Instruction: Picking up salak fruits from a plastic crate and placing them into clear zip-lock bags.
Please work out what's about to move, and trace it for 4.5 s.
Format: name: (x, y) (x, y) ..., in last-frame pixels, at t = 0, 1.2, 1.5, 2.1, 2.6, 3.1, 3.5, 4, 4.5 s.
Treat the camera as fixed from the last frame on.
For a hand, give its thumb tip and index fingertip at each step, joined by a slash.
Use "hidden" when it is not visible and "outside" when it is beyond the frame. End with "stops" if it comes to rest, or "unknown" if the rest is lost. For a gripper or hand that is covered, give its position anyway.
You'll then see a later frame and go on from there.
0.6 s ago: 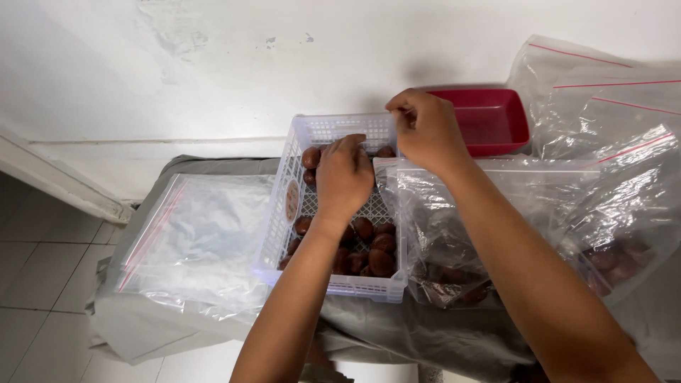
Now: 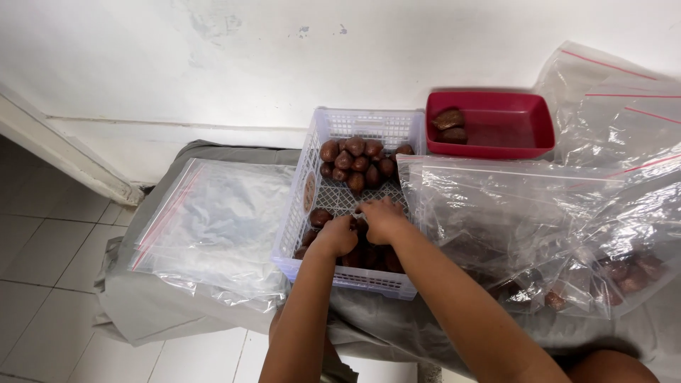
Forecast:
brown salak fruit: (360, 224) (350, 200) (347, 195) (347, 188) (343, 181) (439, 113) (480, 115) (472, 120) hidden
left hand: (353, 233)/(355, 224) (338, 190)/(346, 191) (336, 188)/(347, 186) (342, 188)/(344, 188) (336, 186)/(337, 179) (433, 135)/(426, 114) (466, 127)/(459, 120) (458, 132)/(457, 129) (421, 123)/(432, 117)
right hand: (376, 227)/(361, 210) (351, 187)/(352, 196) (348, 192)/(348, 191) (347, 195)/(351, 183) (349, 186)/(349, 172) (447, 116)/(448, 107) (488, 115)/(493, 107) (481, 124)/(478, 122) (458, 109)/(454, 104)

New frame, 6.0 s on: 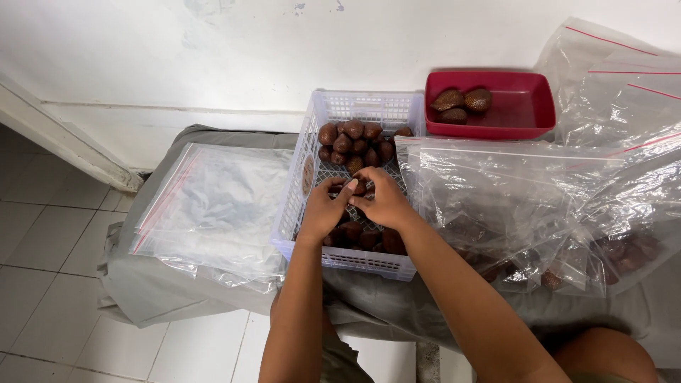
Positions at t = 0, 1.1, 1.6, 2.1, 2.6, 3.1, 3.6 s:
brown salak fruit: (359, 188) (350, 173) (356, 176) (353, 162) (471, 89) (481, 117) (479, 116)
left hand: (351, 181)/(349, 183) (339, 174)/(342, 175) (350, 179)/(351, 178) (340, 165)/(346, 176) (459, 83)/(458, 81) (463, 122)/(460, 122) (462, 118)/(461, 117)
right hand: (351, 195)/(356, 175) (350, 184)/(352, 168) (357, 183)/(356, 167) (355, 167)/(363, 155) (468, 102)/(484, 83) (487, 118)/(489, 104) (491, 109)/(487, 102)

